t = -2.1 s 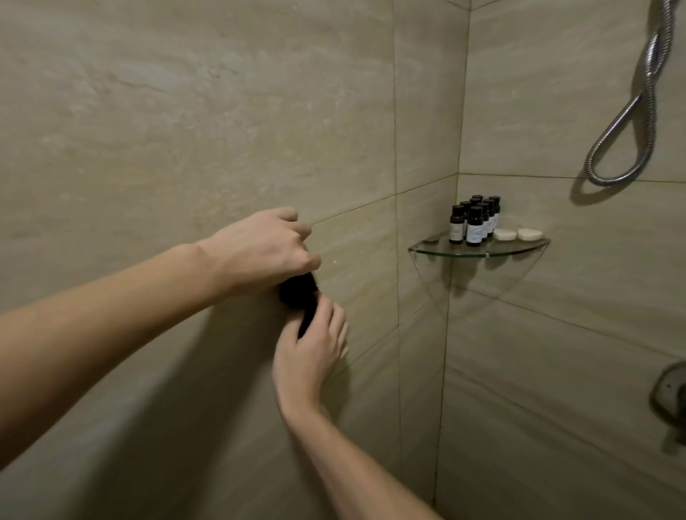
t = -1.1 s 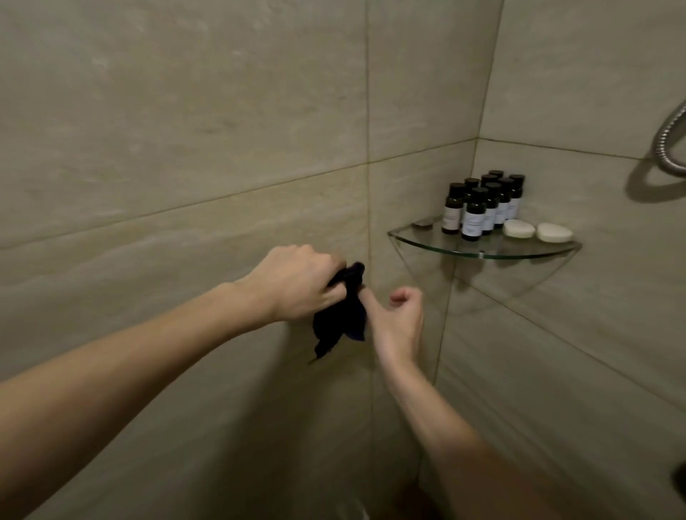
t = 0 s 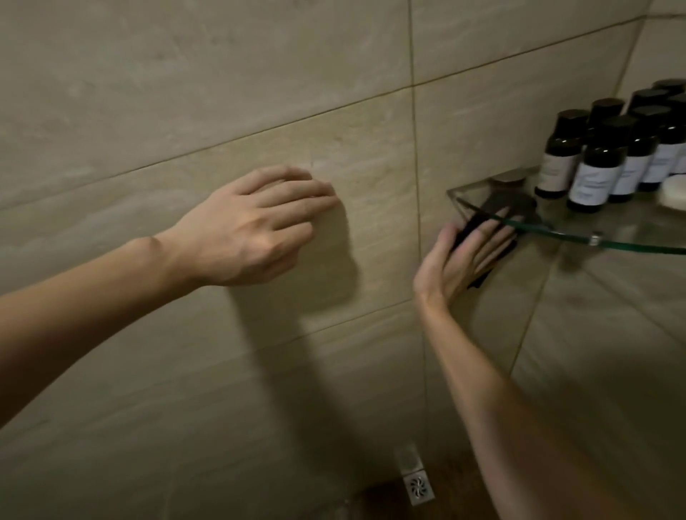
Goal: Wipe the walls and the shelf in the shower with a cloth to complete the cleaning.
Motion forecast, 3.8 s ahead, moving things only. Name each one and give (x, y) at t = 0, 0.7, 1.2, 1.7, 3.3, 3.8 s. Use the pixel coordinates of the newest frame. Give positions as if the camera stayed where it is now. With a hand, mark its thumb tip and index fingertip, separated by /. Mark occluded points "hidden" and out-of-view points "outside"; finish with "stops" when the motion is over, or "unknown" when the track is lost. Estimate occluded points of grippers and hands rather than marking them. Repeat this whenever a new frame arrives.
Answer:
dark navy cloth: (495, 231) (169, 342) (356, 306) (523, 274) (526, 255) (532, 212)
left hand: (306, 236)/(297, 229) (64, 326)/(96, 303) (222, 361)/(253, 341) (420, 283)/(426, 277) (462, 277)/(473, 258) (422, 276)/(427, 266)
right hand: (454, 223)/(501, 217) (113, 388)/(126, 341) unknown

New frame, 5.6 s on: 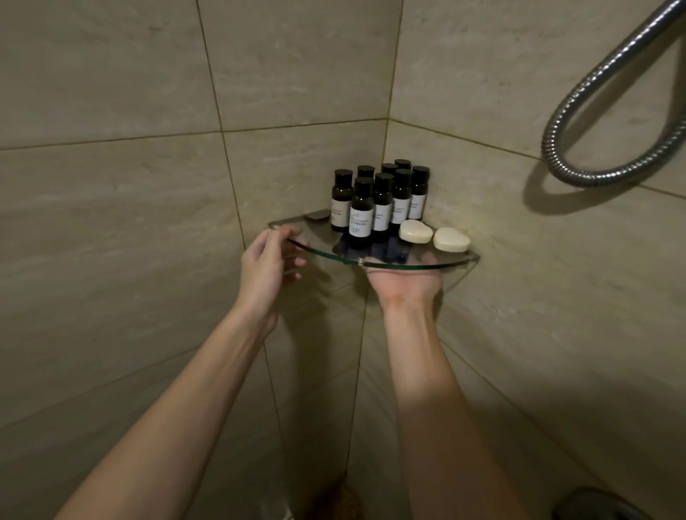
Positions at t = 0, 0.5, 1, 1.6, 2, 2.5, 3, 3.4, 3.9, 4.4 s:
dark navy cloth: hidden (447, 294) (336, 240) (325, 269) (361, 250) (378, 257) outside (520, 387) outside hidden
twisted chrome shower hose: (620, 102) (620, 102) (620, 102) (620, 102) (620, 102) (620, 102) (620, 102) (620, 102) (620, 102) outside
left hand: (287, 231)/(302, 231) (283, 233)/(300, 229) (264, 222)/(278, 243) (242, 208)/(258, 221) (258, 212)/(274, 230) (285, 215)/(285, 222) (403, 180)/(402, 195) (514, 63)/(498, 25) (597, 64)/(527, 17) outside

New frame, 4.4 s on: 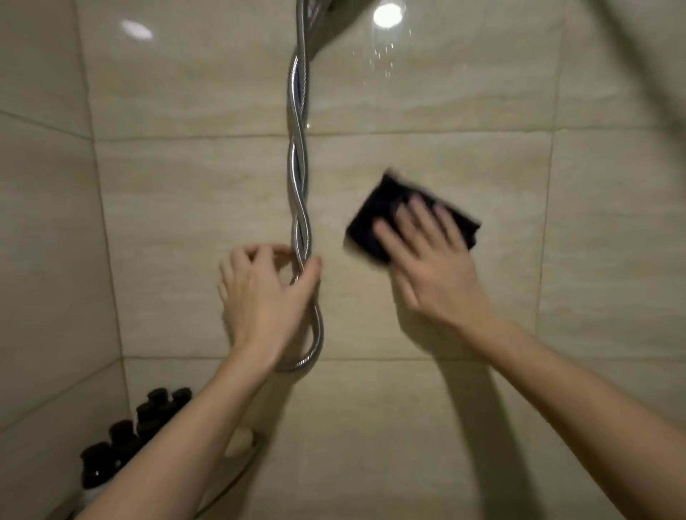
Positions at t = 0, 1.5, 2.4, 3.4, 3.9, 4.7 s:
dark navy cloth: (407, 220) outside (346, 124) (410, 84) outside (170, 315)
twisted chrome shower hose: (300, 220) (303, 201) (243, 167) (229, 186) (203, 347) (203, 347)
left hand: (313, 257)/(290, 253) (311, 125)/(307, 134) (285, 97)/(289, 114) (287, 146)/(270, 136) (121, 99)/(102, 84) (84, 167)/(78, 134)
right hand: (396, 262)/(383, 218) (386, 43)/outside (358, 174)/(326, 131) (430, 85)/(425, 51) outside (187, 327)/(164, 328)

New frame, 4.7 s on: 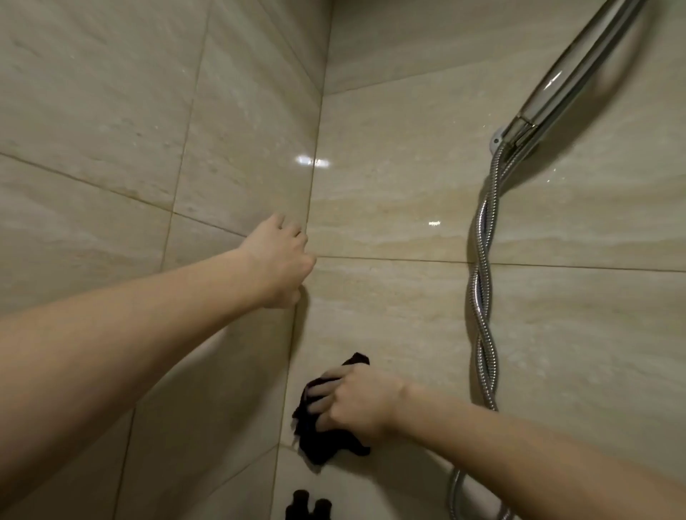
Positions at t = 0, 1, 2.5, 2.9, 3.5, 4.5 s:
dark navy cloth: (327, 413) (319, 112) hidden (288, 308) (266, 442) outside
left hand: (301, 281)/(300, 255) (250, 170)/(242, 111) (106, 201)/(105, 179) unknown
right hand: (340, 430)/(319, 425) (311, 122)/(319, 101) unknown

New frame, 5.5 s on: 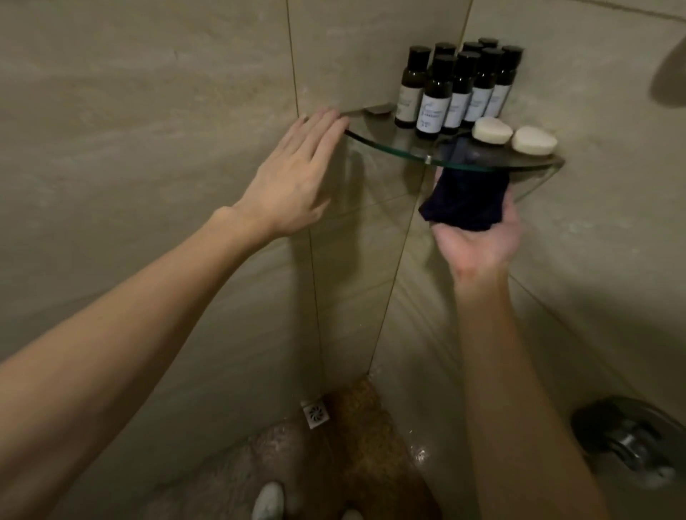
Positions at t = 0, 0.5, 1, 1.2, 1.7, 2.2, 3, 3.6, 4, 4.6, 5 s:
dark navy cloth: (467, 193) (341, 219) (218, 244) (151, 215) outside outside hidden hidden hidden hidden hidden
left hand: (322, 195)/(343, 118) (108, 169)/(111, 155) outside outside outside outside unknown

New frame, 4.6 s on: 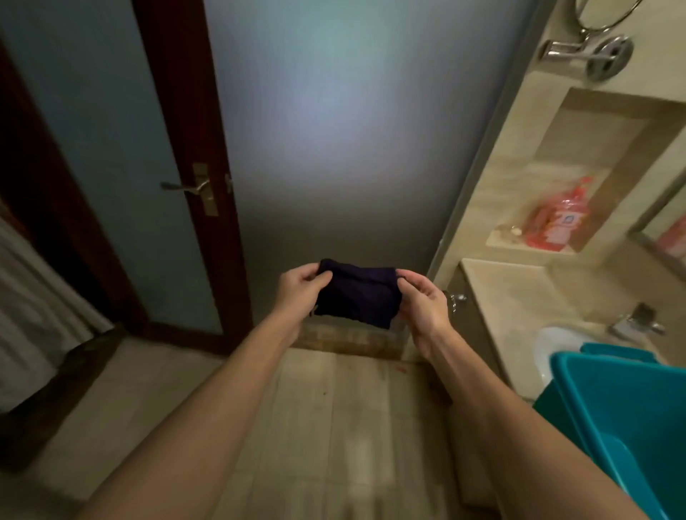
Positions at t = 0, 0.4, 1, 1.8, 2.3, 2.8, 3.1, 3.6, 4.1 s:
dark navy cloth: (359, 293) (443, 243) (522, 199) (571, 251) (525, 277) (486, 300) (507, 306) stops
left hand: (329, 272)/(332, 264) (419, 221)/(423, 220) (501, 180)/(506, 183) (559, 226)/(561, 229) (527, 257)/(527, 262) (493, 286)/(491, 289) (510, 288)/(512, 290) (493, 299)/(505, 301) (485, 297)/(496, 302)
right hand: (398, 284)/(392, 277) (487, 240)/(484, 232) (565, 198)/(560, 191) (602, 266)/(600, 271) (548, 294)/(551, 296) (504, 316)/(506, 318) (528, 324)/(530, 328) (526, 326)/(526, 327) (518, 321)/(523, 324)

